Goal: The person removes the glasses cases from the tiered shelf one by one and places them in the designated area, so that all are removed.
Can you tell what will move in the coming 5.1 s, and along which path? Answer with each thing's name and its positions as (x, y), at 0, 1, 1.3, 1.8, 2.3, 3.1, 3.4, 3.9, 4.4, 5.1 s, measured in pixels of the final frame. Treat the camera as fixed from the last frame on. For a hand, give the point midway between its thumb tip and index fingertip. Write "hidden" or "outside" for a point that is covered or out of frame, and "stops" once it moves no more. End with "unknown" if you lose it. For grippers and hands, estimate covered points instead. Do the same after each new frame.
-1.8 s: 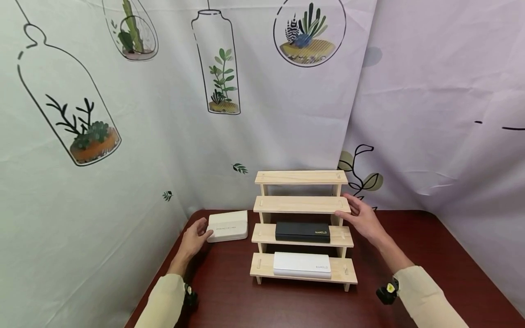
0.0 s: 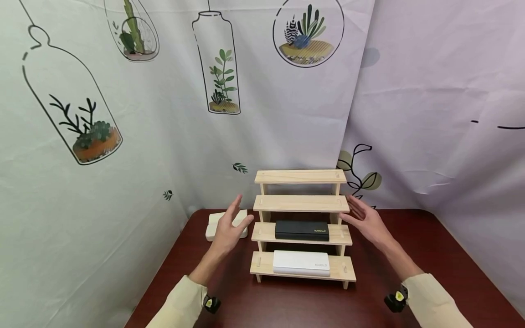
left hand: (242, 207) (263, 221) (264, 222) (268, 226) (274, 226) (278, 227) stops
right hand: (344, 206) (345, 226) (344, 230) (342, 232) stops

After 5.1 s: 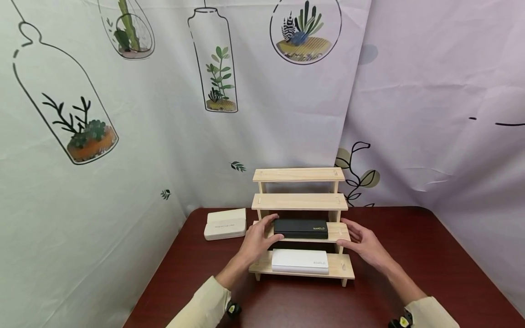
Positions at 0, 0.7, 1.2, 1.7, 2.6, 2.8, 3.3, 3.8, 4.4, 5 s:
black glasses case: (300, 229) (300, 229) (298, 230) (294, 230) (282, 231) (281, 232) (280, 232) (280, 232) (273, 231) (254, 228)
left hand: (278, 228) (277, 228) (274, 229) (270, 229) (258, 229) (257, 231) (258, 232) (257, 233) (249, 231) (231, 230)

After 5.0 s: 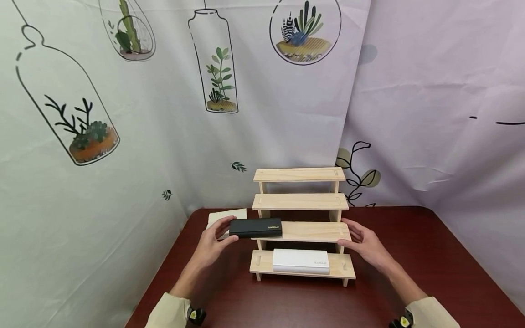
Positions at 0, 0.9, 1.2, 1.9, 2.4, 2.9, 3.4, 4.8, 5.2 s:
black glasses case: (255, 228) (234, 228) (227, 228) (221, 235) (224, 242) stops
left hand: (232, 230) (209, 232) (202, 232) (197, 240) (200, 245) stops

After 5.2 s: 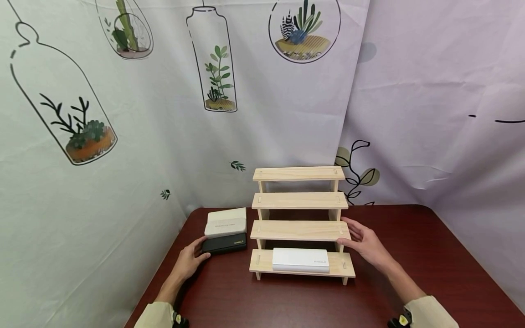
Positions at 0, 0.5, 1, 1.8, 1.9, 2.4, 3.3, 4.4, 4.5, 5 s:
left hand: (201, 248) (200, 247) (198, 241) (206, 226) (209, 225) (228, 229) (250, 247) (269, 258) (270, 257) (275, 259)
right hand: (338, 230) (339, 230) (339, 230) (341, 236) (340, 237) (339, 253) (340, 263) stops

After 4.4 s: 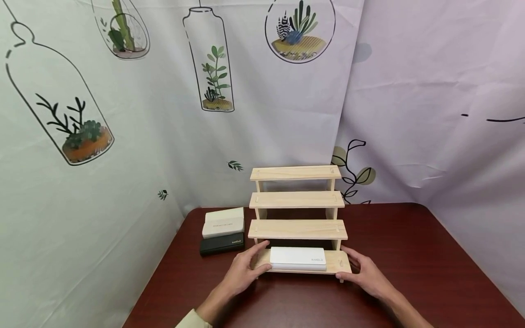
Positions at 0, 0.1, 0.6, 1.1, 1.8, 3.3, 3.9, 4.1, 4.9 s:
white glasses case: (298, 259) (298, 259) (298, 259) (298, 258) (298, 259) (288, 258) (270, 255) (265, 255) (242, 255)
left hand: (267, 256) (268, 256) (272, 258) (273, 258) (273, 259) (262, 258) (245, 256) (239, 257) (216, 259)

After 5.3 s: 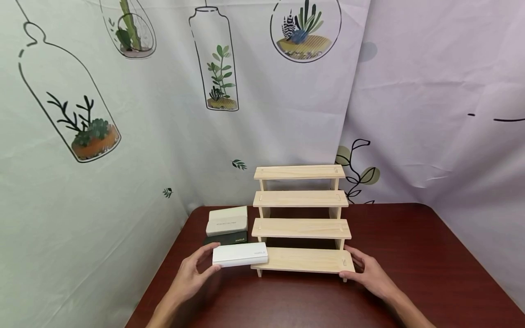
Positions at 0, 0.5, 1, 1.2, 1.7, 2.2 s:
white glasses case: (240, 254) (230, 254) (223, 256) stops
left hand: (214, 259) (204, 259) (198, 261) (199, 262) stops

